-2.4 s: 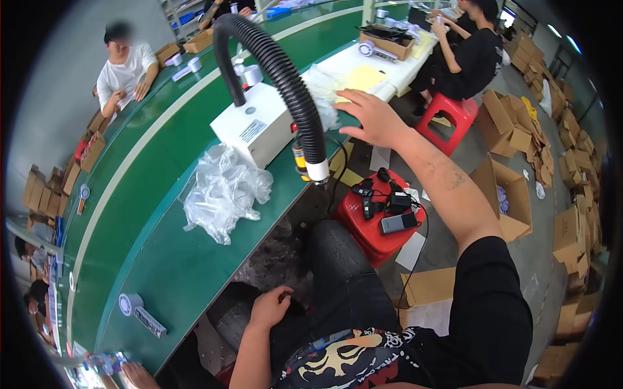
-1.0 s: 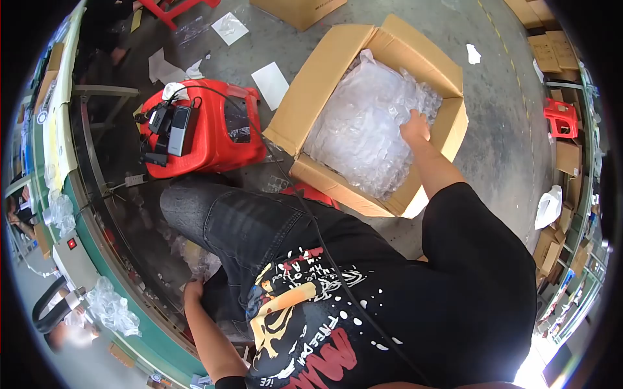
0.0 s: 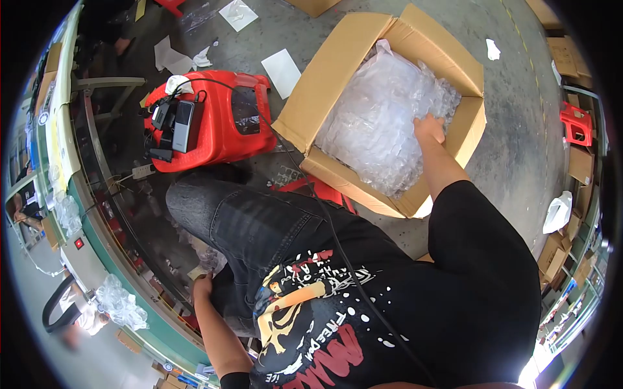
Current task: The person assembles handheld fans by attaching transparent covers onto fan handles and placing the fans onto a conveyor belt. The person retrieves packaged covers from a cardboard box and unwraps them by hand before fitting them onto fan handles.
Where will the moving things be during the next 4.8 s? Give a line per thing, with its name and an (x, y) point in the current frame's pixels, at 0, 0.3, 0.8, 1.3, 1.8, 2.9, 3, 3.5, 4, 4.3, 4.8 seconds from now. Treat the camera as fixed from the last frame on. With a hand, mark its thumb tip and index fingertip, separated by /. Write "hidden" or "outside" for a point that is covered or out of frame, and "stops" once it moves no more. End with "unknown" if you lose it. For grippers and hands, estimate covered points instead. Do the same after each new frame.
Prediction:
bundle of bagged clear covers: hidden hidden hidden hidden hidden (232, 73) (161, 108) (138, 297) (146, 321) (152, 312) (150, 322)
right hand: (416, 121)/(428, 116) (415, 120)/(430, 114) (416, 118)/(430, 117) (418, 120)/(420, 120) (422, 120)/(430, 113) (215, 107)/(197, 89) (138, 158)/(124, 146) (146, 347)/(138, 344) (159, 351)/(153, 355) (162, 337)/(159, 343) (167, 346)/(160, 352)

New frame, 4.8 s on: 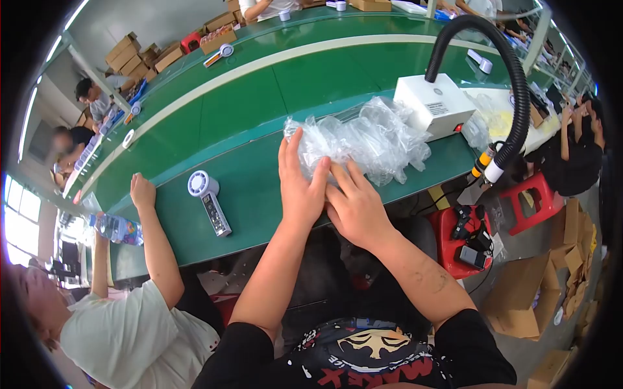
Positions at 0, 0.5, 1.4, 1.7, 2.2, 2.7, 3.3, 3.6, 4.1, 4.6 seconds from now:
bundle of bagged clear covers: (323, 148) (319, 160) stops
lavender handheld fan: (209, 199) (209, 199) (209, 199) (209, 199) (209, 199) (209, 199) (209, 199) (209, 199) (210, 200) (240, 221)
transparent handle cover: hidden hidden (368, 299) (376, 277) (371, 274) (416, 234) (442, 219) (441, 223) (383, 251) (359, 255)
small clear plastic bag: hidden hidden (367, 306) (376, 278) (371, 274) (387, 251) (367, 260) hidden hidden hidden
left hand: (326, 161)/(297, 133) (315, 153)/(294, 129) (369, 307)/(366, 278) (381, 285)/(379, 259) (367, 281)/(368, 264) (361, 275)/(363, 256) (361, 268)/(359, 255) (345, 259)/(341, 245) (204, 185)/(182, 176) (232, 212)/(211, 200)
right hand: (333, 198)/(328, 180) (376, 239)/(374, 234) (372, 275)/(361, 270) (386, 259)/(371, 255) (376, 277)/(384, 252) (433, 218)/(426, 223) (462, 218)/(456, 209) (452, 216)/(445, 202) (393, 243)/(378, 240) (359, 253)/(354, 246)

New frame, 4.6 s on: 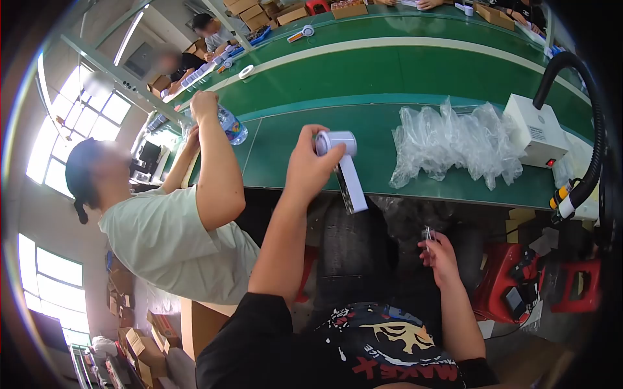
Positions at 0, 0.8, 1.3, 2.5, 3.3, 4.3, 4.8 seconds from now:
lavender handheld fan: (343, 163) (401, 210) (392, 231) (456, 254) (420, 249) (400, 283) (394, 269)
transparent handle cover: (428, 243) (461, 260) (451, 265) (493, 268) (430, 266) (427, 289) (415, 269)
left hand: (342, 149)/(325, 134) (382, 197)/(365, 181) (372, 242)/(339, 202) (438, 280)/(410, 221) (417, 234)/(412, 211) (381, 278)/(387, 271) (381, 281)/(391, 262)
right hand: (429, 240)/(427, 234) (454, 271)/(469, 253) (450, 269)/(457, 264) (466, 276)/(496, 269) (418, 272)/(397, 274) (402, 301)/(413, 283) (391, 299)/(404, 281)

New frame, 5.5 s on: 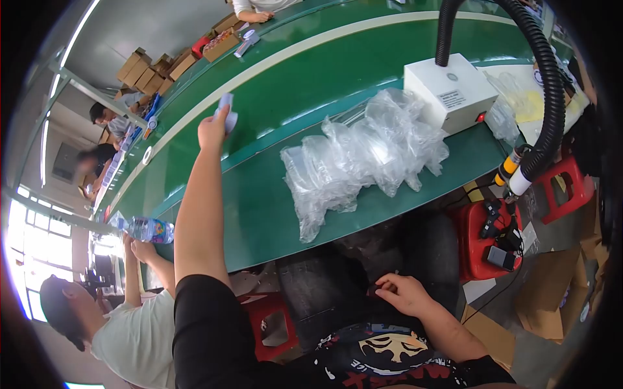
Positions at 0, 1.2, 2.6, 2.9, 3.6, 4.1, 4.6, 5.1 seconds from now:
lavender handheld fan: (226, 113) (270, 99) stops
transparent handle cover: (226, 102) (264, 87) stops
transparent handle cover: hidden (256, 188) (466, 223) (480, 225) (403, 243) (396, 261) (373, 269) (394, 273)
small clear plastic bag: hidden (259, 187) (355, 262) (352, 268) hidden hidden hidden hidden
left hand: (227, 107)/(223, 117) (242, 181)/(244, 188) (354, 271)/(351, 260) (357, 267)/(354, 259) (359, 269)/(357, 266) (363, 269)/(360, 265) (355, 277)/(351, 273) (357, 282)/(356, 279)
right hand: (382, 290)/(383, 284) (381, 291)/(380, 285) (483, 217)/(463, 213) (479, 231)/(489, 213) (408, 255)/(415, 238) (414, 260)/(399, 264) (380, 262)/(372, 269) (409, 268)/(374, 264)

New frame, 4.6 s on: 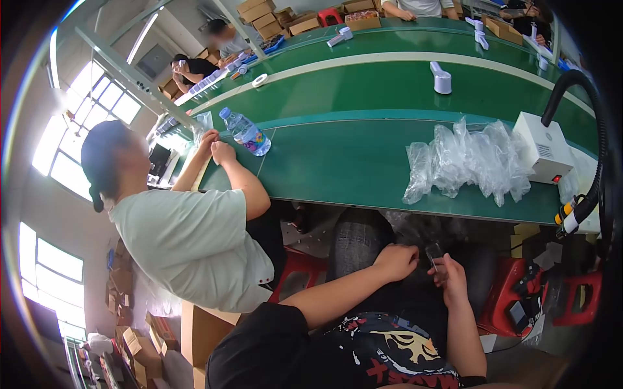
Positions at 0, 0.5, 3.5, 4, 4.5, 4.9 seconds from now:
transparent handle cover: (436, 261) (467, 258) hidden hidden (459, 272) (457, 267)
right hand: (445, 255)/(434, 261) (479, 258)/(455, 243) unknown

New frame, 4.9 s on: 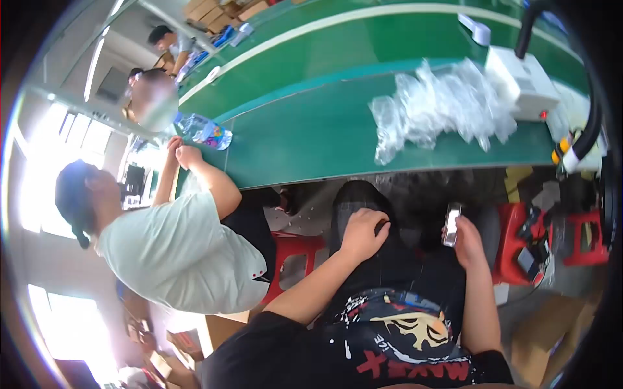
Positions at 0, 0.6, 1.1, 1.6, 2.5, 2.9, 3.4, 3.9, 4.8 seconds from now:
transparent handle cover: (452, 224) (432, 215) (422, 211) (454, 216) (445, 215) stops
left hand: (385, 228)/(383, 226) (368, 231)/(362, 231) (351, 215)/(340, 206) (373, 181)/(359, 163) (362, 189)/(348, 178) (361, 189)/(344, 181) (363, 188)/(351, 177) (339, 174)/(338, 172) (345, 183)/(342, 179)
right hand: (459, 216)/(449, 217) (439, 207)/(432, 206) (430, 202)/(422, 201) (459, 211)/(452, 211) (452, 210)/(443, 209) stops

